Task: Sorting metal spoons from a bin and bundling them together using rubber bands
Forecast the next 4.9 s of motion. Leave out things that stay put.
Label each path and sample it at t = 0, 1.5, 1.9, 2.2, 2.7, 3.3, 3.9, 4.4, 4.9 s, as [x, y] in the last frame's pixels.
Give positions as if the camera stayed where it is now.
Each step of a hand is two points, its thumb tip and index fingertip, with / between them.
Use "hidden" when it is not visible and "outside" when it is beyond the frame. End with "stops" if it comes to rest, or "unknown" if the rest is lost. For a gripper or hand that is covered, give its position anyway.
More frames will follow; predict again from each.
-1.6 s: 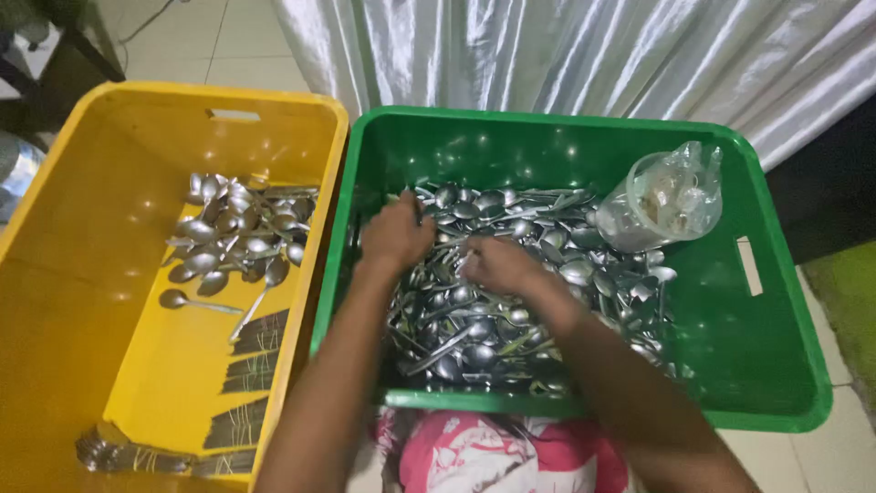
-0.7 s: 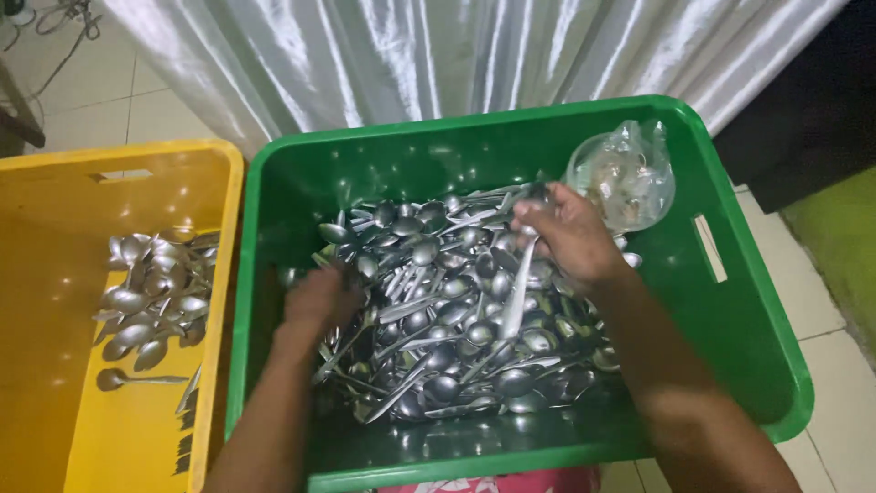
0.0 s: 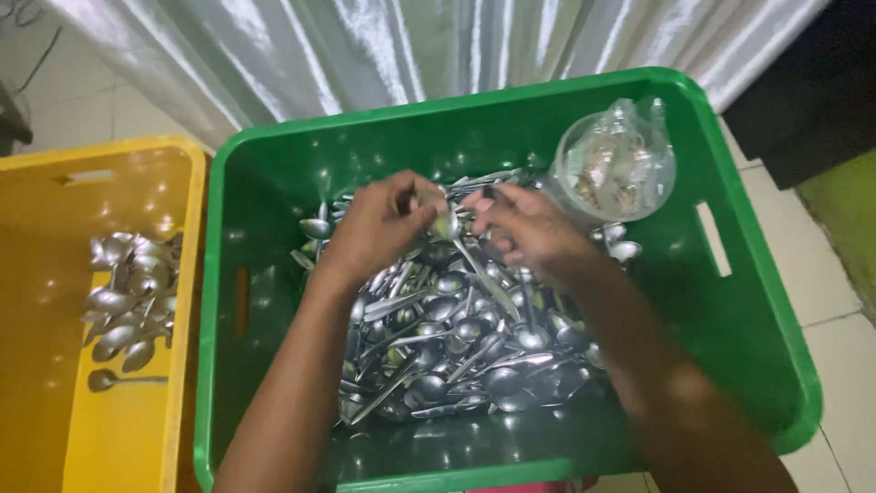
bunch of metal spoons: [487, 253] [510, 239] [516, 223] [510, 208] [536, 204] [507, 239] [546, 212] stops
left hand: [437, 216]/[440, 199] [426, 304]/[420, 281] [432, 253]/[433, 268] [465, 268]/[467, 261] [451, 282]/[442, 259] [471, 226]/[462, 215] [478, 284]/[486, 274] [462, 272]/[463, 263] [455, 246]/[463, 259]
right hand: [479, 210]/[472, 202] [504, 227]/[475, 212] [486, 211]/[485, 210] [474, 209]/[487, 183] [512, 193]/[500, 182] [472, 233]/[468, 199] [518, 199]/[500, 185] [543, 178]/[534, 156] [509, 200]/[508, 191]

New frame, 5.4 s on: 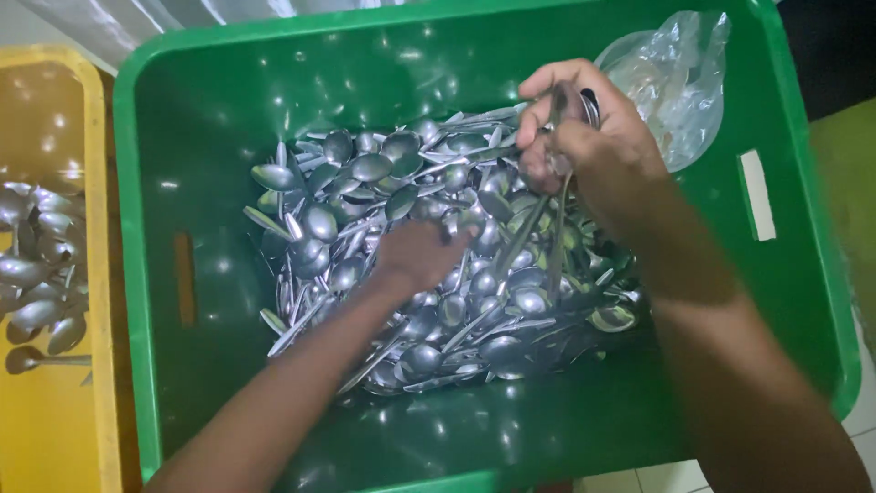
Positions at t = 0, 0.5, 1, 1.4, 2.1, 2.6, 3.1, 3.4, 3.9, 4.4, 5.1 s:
bunch of metal spoons: [558, 178] [507, 189] [492, 213] [535, 198] [503, 196] [521, 205] [490, 226] [517, 210] [510, 221] [545, 157] [502, 196]
left hand: [472, 233]/[432, 267] [396, 196]/[386, 192] [433, 212]/[453, 205] [373, 229]/[365, 213] [437, 217]/[451, 232] [370, 244]/[365, 244] [428, 186]/[445, 187] [387, 256]/[379, 256] [415, 176]/[401, 178] [400, 258]/[376, 250] [358, 210]/[382, 187]
right hand: [557, 134]/[529, 91] [458, 220]/[462, 176] [454, 236]/[458, 224] [520, 121]/[522, 111] [494, 153]/[488, 131] [500, 166]/[486, 146] [441, 215]/[461, 204] [485, 178]/[481, 175] [496, 126]/[491, 127] [605, 78]/[589, 83] [473, 210]/[450, 186]

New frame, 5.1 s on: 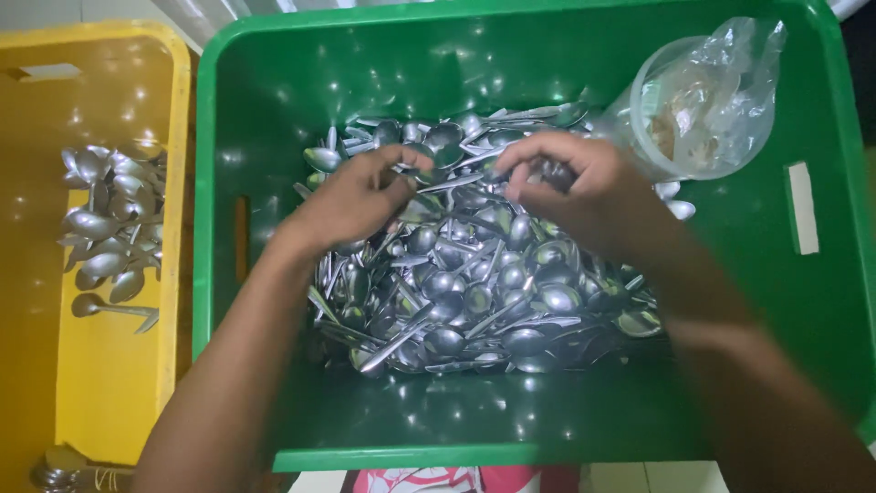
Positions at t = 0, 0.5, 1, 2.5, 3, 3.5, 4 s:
bunch of metal spoons: [550, 185] [505, 216] [578, 170] [558, 170] [590, 152] [571, 189] [542, 192]
left hand: [406, 190]/[430, 170] [446, 178]/[466, 177] [447, 271]/[442, 265] [486, 218]/[495, 225] [476, 299]/[465, 274] [423, 159]/[429, 148] [474, 142]/[487, 158]
right hand: [520, 195]/[499, 172] [480, 223]/[474, 209] [545, 156]/[533, 146] [522, 174]/[538, 132] [597, 110]/[588, 67] [526, 147]/[523, 131] [549, 161]/[551, 136]

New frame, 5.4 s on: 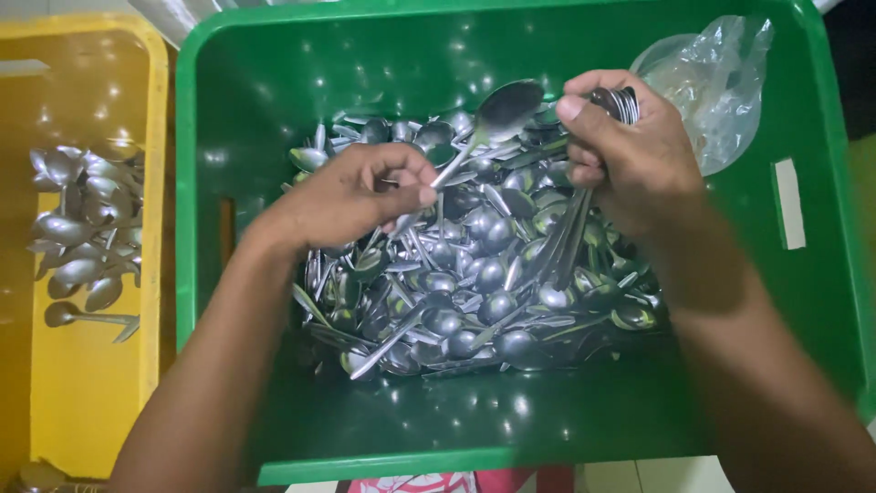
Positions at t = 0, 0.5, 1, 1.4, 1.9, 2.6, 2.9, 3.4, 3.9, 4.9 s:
bunch of metal spoons: [586, 185] [610, 154] [600, 183] [550, 202] [594, 184] [517, 239] [538, 225] [583, 193] [545, 207] [579, 199]
left hand: [427, 201]/[432, 199] [423, 203]/[411, 201] [419, 195]/[421, 177] [524, 239]/[539, 203] [343, 218]/[354, 180] [496, 199]/[495, 175] [428, 183]/[405, 181] [375, 194]/[351, 185] [449, 192]/[435, 191] [308, 231]/[304, 216]
right hand: [568, 109]/[571, 96] [666, 98]/[671, 45] [611, 107]/[632, 81] [568, 134]/[556, 116] [610, 99]/[621, 79] [480, 233]/[479, 185] [524, 178]/[512, 116] [558, 139]/[570, 117] [490, 217]/[509, 182] [640, 109]/[630, 88]

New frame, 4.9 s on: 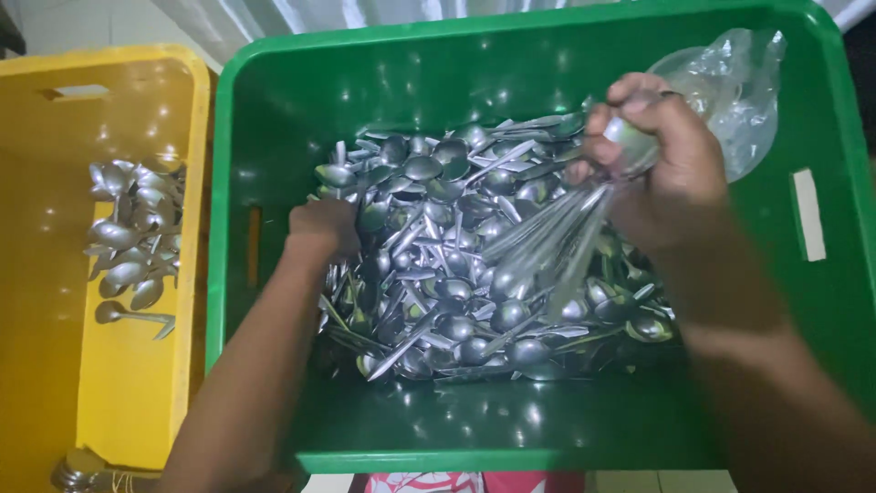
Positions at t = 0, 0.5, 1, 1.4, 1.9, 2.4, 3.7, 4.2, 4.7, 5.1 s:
bunch of metal spoons: [582, 199] [485, 253] [540, 229] [579, 196] [583, 196] [581, 206] [575, 203] [548, 221] [596, 164] [616, 185]
left hand: [337, 245]/[334, 231] [438, 209]/[465, 214] [411, 202]/[393, 202] [381, 249]/[375, 241] [354, 248]/[327, 220] [361, 215]/[356, 206] [417, 245]/[420, 227] [441, 171]/[456, 157] [494, 220]/[503, 160] [406, 224]/[397, 231]
right hand: [634, 109]/[622, 90] [452, 274]/[449, 239] [511, 202]/[530, 195] [643, 99]/[631, 78] [585, 134]/[593, 104] [571, 136]/[567, 116] [580, 109]/[573, 96] [557, 129]/[542, 127] [665, 90]/[671, 65] [667, 97]/[684, 69]

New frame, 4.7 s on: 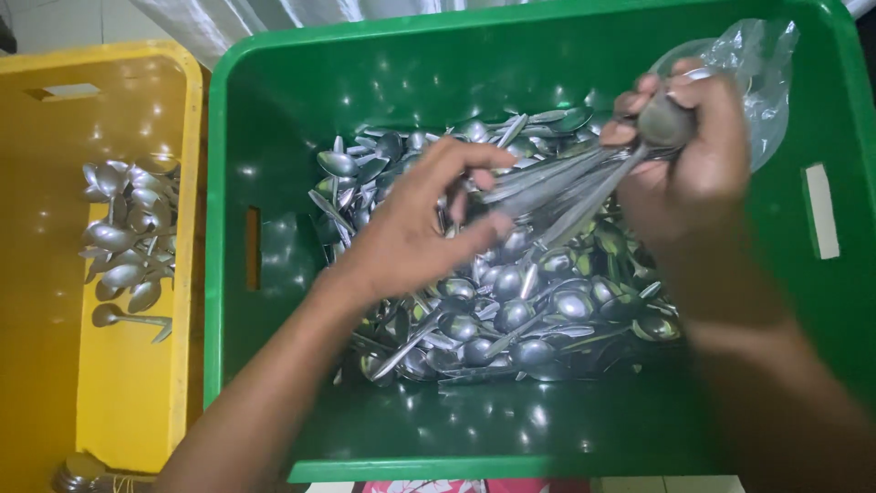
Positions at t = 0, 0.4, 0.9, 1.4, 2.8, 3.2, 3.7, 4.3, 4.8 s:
bunch of metal spoons: [606, 167] [626, 188] [620, 209] [623, 215] [594, 226] [592, 228] [566, 250] [578, 213] [618, 182]
metal spoon: hidden hidden hidden hidden hidden hidden [425, 133] [542, 153] hidden
metal spoon: hidden hidden hidden hidden hidden hidden [415, 148] [475, 161] [513, 170]
left hand: [505, 224]/[513, 162] [410, 225]/[401, 231] [421, 236]/[423, 229] [319, 178]/[326, 184] [395, 273]/[392, 273] [362, 215]/[352, 205] [349, 115]/[337, 105] [489, 190]/[480, 181] [460, 175]/[453, 165]
right hand: [680, 92]/[685, 67] [680, 100]/[698, 71] [652, 111]/[662, 94] [648, 115]/[653, 96] [598, 124]/[602, 109] [594, 135]/[594, 121] [543, 152]/[544, 137] [576, 133]/[598, 105] [679, 85]/[696, 79]

